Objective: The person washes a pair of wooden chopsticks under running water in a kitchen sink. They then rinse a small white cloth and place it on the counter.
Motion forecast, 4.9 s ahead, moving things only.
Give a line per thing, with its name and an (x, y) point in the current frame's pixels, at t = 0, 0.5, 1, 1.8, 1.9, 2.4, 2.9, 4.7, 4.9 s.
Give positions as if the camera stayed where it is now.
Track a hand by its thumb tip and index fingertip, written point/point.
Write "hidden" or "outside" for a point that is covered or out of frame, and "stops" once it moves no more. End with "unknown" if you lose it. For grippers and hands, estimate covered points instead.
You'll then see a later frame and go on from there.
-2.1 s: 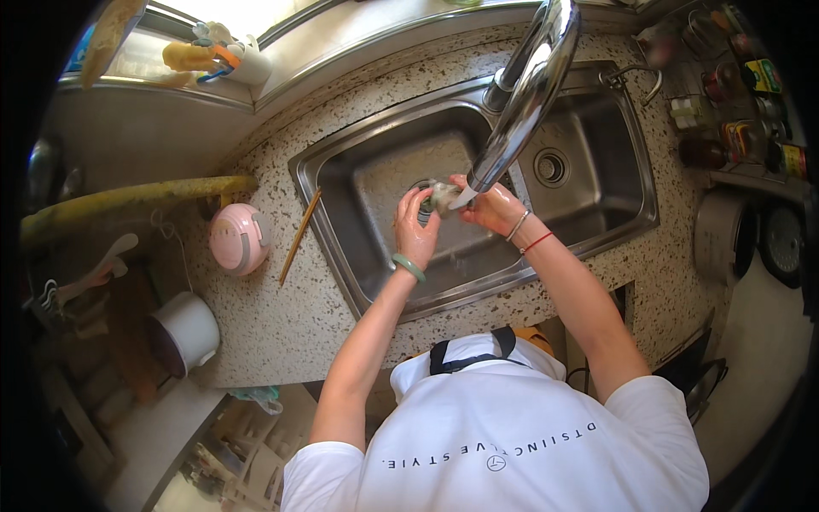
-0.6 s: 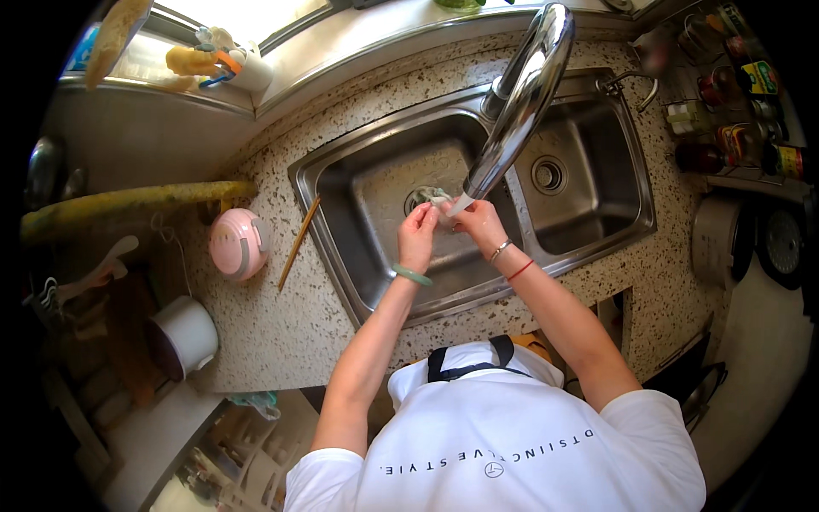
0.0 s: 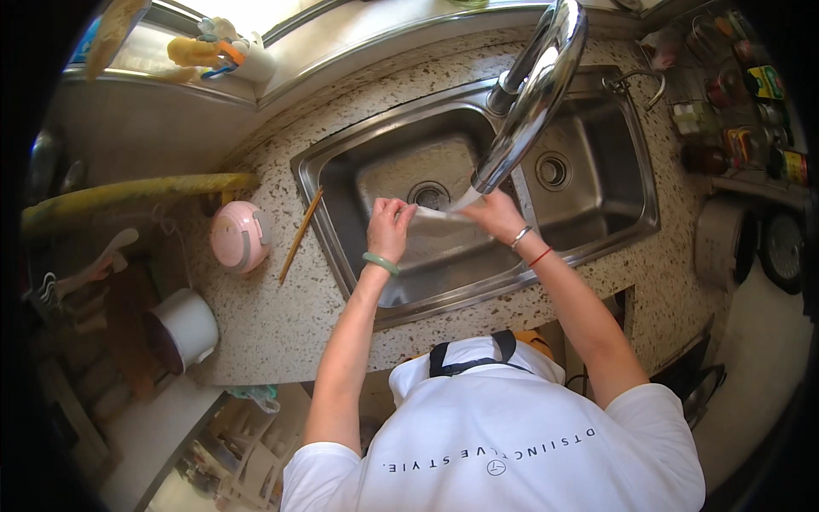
small white cloth: (436, 214) hidden hidden (452, 212) (447, 214) (449, 213) (434, 204) (452, 208) (452, 216)
left hand: (413, 206)/(403, 208) (421, 188)/(442, 188) (414, 197)/(434, 194) (430, 186)/(451, 191) (430, 186)/(450, 191) (434, 187)/(451, 193) (407, 192)/(425, 194) (446, 194)/(474, 212) (451, 201)/(474, 212)
right hand: (458, 206)/(468, 186) (417, 224)/(420, 201) (408, 214)/(413, 196) (445, 183)/(450, 196) (447, 181)/(450, 192) (447, 185)/(452, 197) (440, 186)/(443, 187) (455, 186)/(444, 185) (452, 191)/(428, 188)

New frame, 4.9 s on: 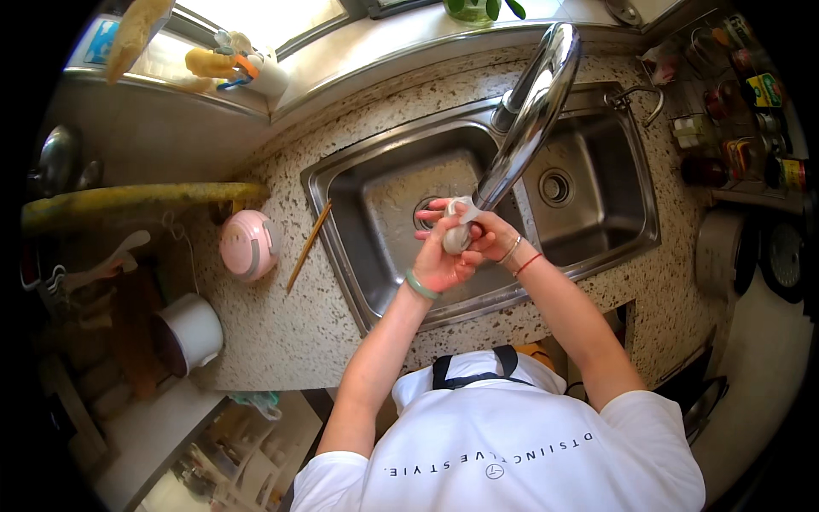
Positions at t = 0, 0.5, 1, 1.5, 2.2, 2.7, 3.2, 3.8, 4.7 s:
small white cloth: (457, 230) (452, 211) (461, 224) (469, 236) (495, 233) (486, 244) (465, 234) (539, 261) (504, 152)
left hand: (456, 216)/(478, 227) (472, 241)/(462, 249) (470, 235)/(463, 232) (488, 254)/(487, 257) (514, 240)/(511, 249) (505, 256)/(493, 247) (447, 225)/(441, 221) (535, 247)/(522, 231) (498, 164)/(482, 160)
right hand: (458, 206)/(435, 203) (426, 208)/(426, 221) (448, 189)/(450, 210) (480, 191)/(473, 194) (548, 106)/(550, 96) (489, 211)/(479, 223) (504, 230)/(494, 230) (569, 232)/(570, 223) (514, 151)/(515, 158)

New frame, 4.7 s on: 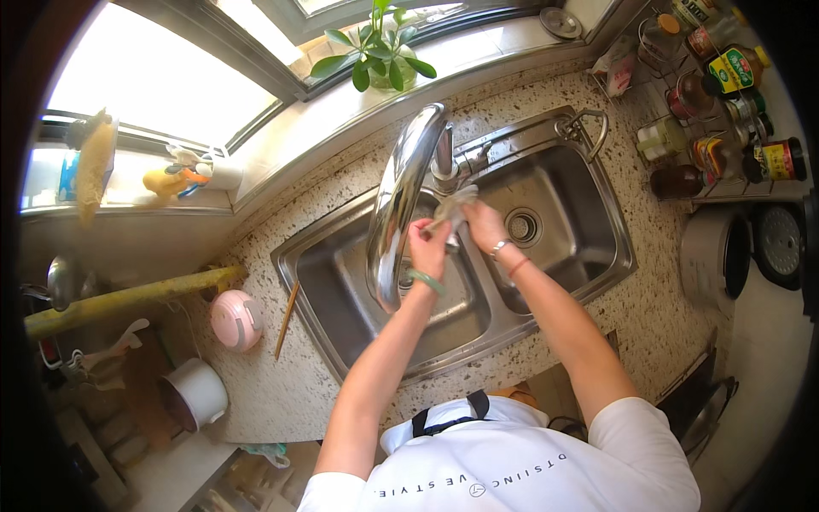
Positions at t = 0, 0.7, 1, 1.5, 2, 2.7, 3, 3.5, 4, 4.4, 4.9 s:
small white cloth: (453, 209) (489, 145) (454, 199) (415, 185) (346, 215) (296, 252) (290, 265) (360, 387) (519, 312) (462, 334) (480, 341)
left hand: (447, 223)/(433, 221) (492, 201)/(477, 184) (460, 243)/(451, 228) (425, 220)/(414, 200) (354, 242)/(348, 231) (303, 295)/(290, 285) (292, 298)/(285, 294) (294, 292)/(285, 280) (448, 334)/(450, 319) (458, 332)/(467, 318) (474, 368)/(479, 346)
right hand: (463, 206)/(467, 210) (478, 183)/(479, 158) (455, 229)/(454, 205) (421, 219)/(421, 196) (355, 242)/(349, 228) (320, 267)/(301, 258) (313, 280)/(294, 273) (379, 398)/(367, 393) (529, 318)/(523, 313) (474, 344)/(473, 321) (494, 356)/(495, 339)

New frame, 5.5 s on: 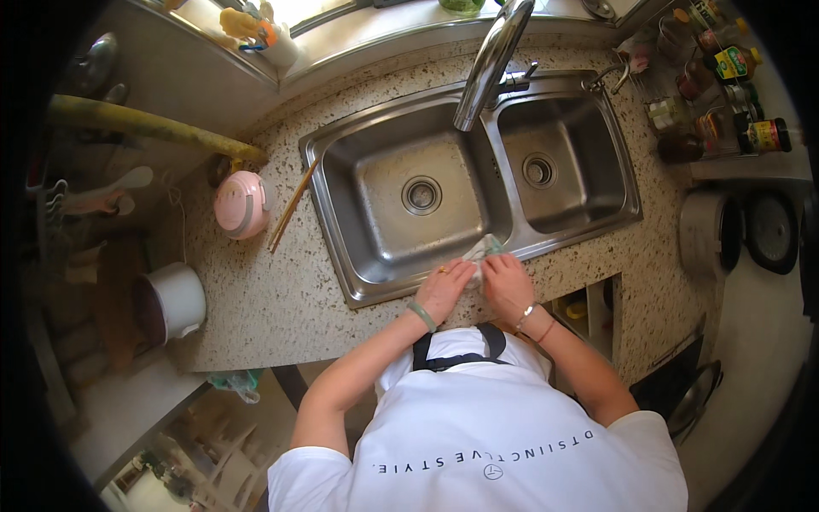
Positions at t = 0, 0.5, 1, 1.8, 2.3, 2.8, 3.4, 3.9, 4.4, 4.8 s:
small white cloth: (481, 256) (373, 286) (333, 268) (363, 289) (511, 252) (533, 231) (486, 132) (535, 95) (494, 122) (445, 89)
left hand: (457, 289)/(471, 266) (357, 312)/(364, 294) (357, 274)/(336, 248) (359, 316)/(357, 295) (492, 279)/(508, 260) (510, 263)/(526, 238) (489, 156)/(495, 129) (512, 142)/(524, 115) (471, 174)/(481, 152) (447, 118)/(447, 97)
right hand: (484, 281)/(484, 270) (396, 293)/(390, 286) (364, 286)/(342, 249) (395, 308)/(372, 296) (527, 262)/(524, 253) (527, 258)/(532, 230) (486, 146)/(497, 136) (533, 114)/(539, 93) (490, 145)/(486, 132) (453, 112)/(455, 96)

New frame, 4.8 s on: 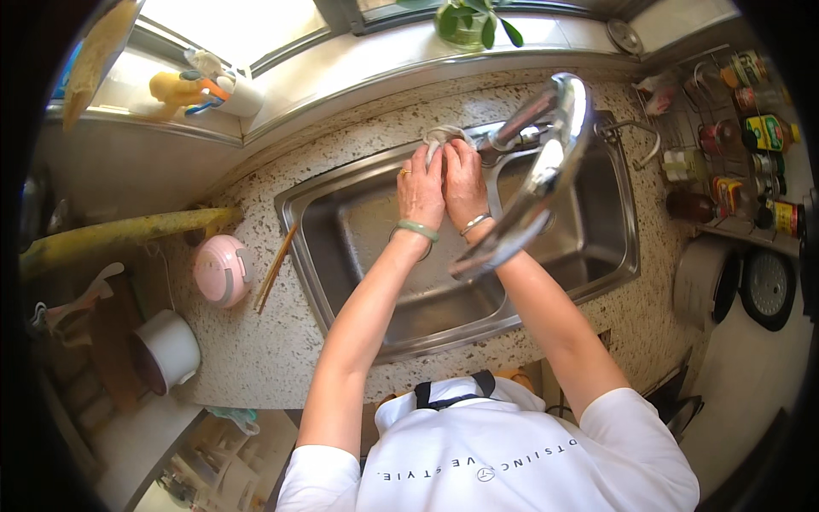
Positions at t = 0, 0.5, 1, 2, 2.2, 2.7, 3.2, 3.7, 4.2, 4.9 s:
small white cloth: (442, 140) (366, 187) (377, 320) (293, 354) (258, 353) (348, 351) (445, 335) (379, 315) (421, 287) (446, 239)
left hand: (443, 177)/(443, 151) (377, 231)/(373, 202) (353, 318)/(355, 298) (305, 377)/(286, 360) (272, 373)/(253, 360) (344, 379)/(345, 365) (418, 330)/(422, 317) (300, 299)/(297, 287) (398, 274)/(410, 276) (437, 216)/(443, 214)
right hand: (449, 167)/(453, 148) (380, 189)/(372, 180) (400, 323)/(387, 300) (307, 381)/(289, 366) (275, 371)/(257, 364) (372, 377)/(351, 371) (452, 328)/(446, 319) (379, 316)/(378, 312) (436, 261)/(433, 261) (521, 154)/(523, 154)

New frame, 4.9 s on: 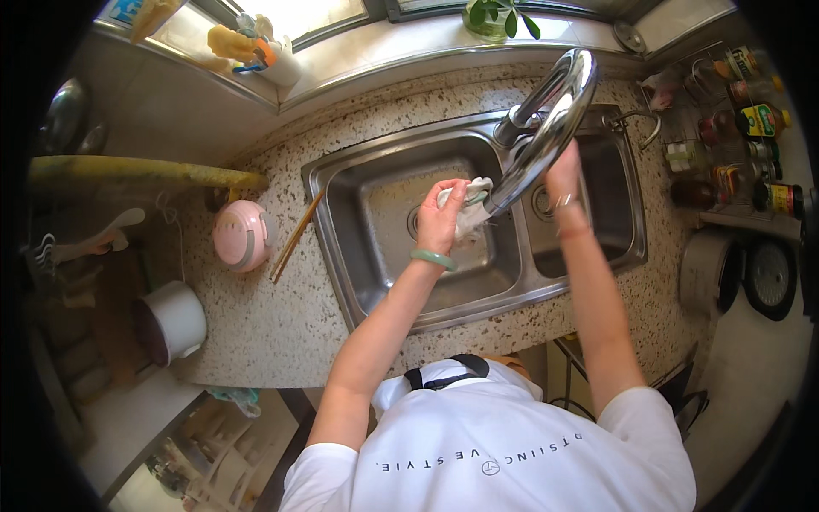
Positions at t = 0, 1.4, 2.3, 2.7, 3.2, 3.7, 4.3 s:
small white cloth: (468, 206) (440, 223) (458, 240) (452, 224) (446, 229) (451, 231) (452, 205)
left hand: (461, 183)/(465, 183) (475, 245)/(462, 250) (470, 230)/(468, 249) (444, 224)/(440, 217) (449, 232)/(445, 221) (468, 254)/(454, 262) (465, 221)/(455, 216)
right hand: (537, 134)/(538, 136) (435, 204)/(424, 205) (464, 232)/(455, 214) (452, 230)/(460, 226) (444, 237)/(445, 233) (433, 206)/(424, 199) (465, 182)/(456, 183)

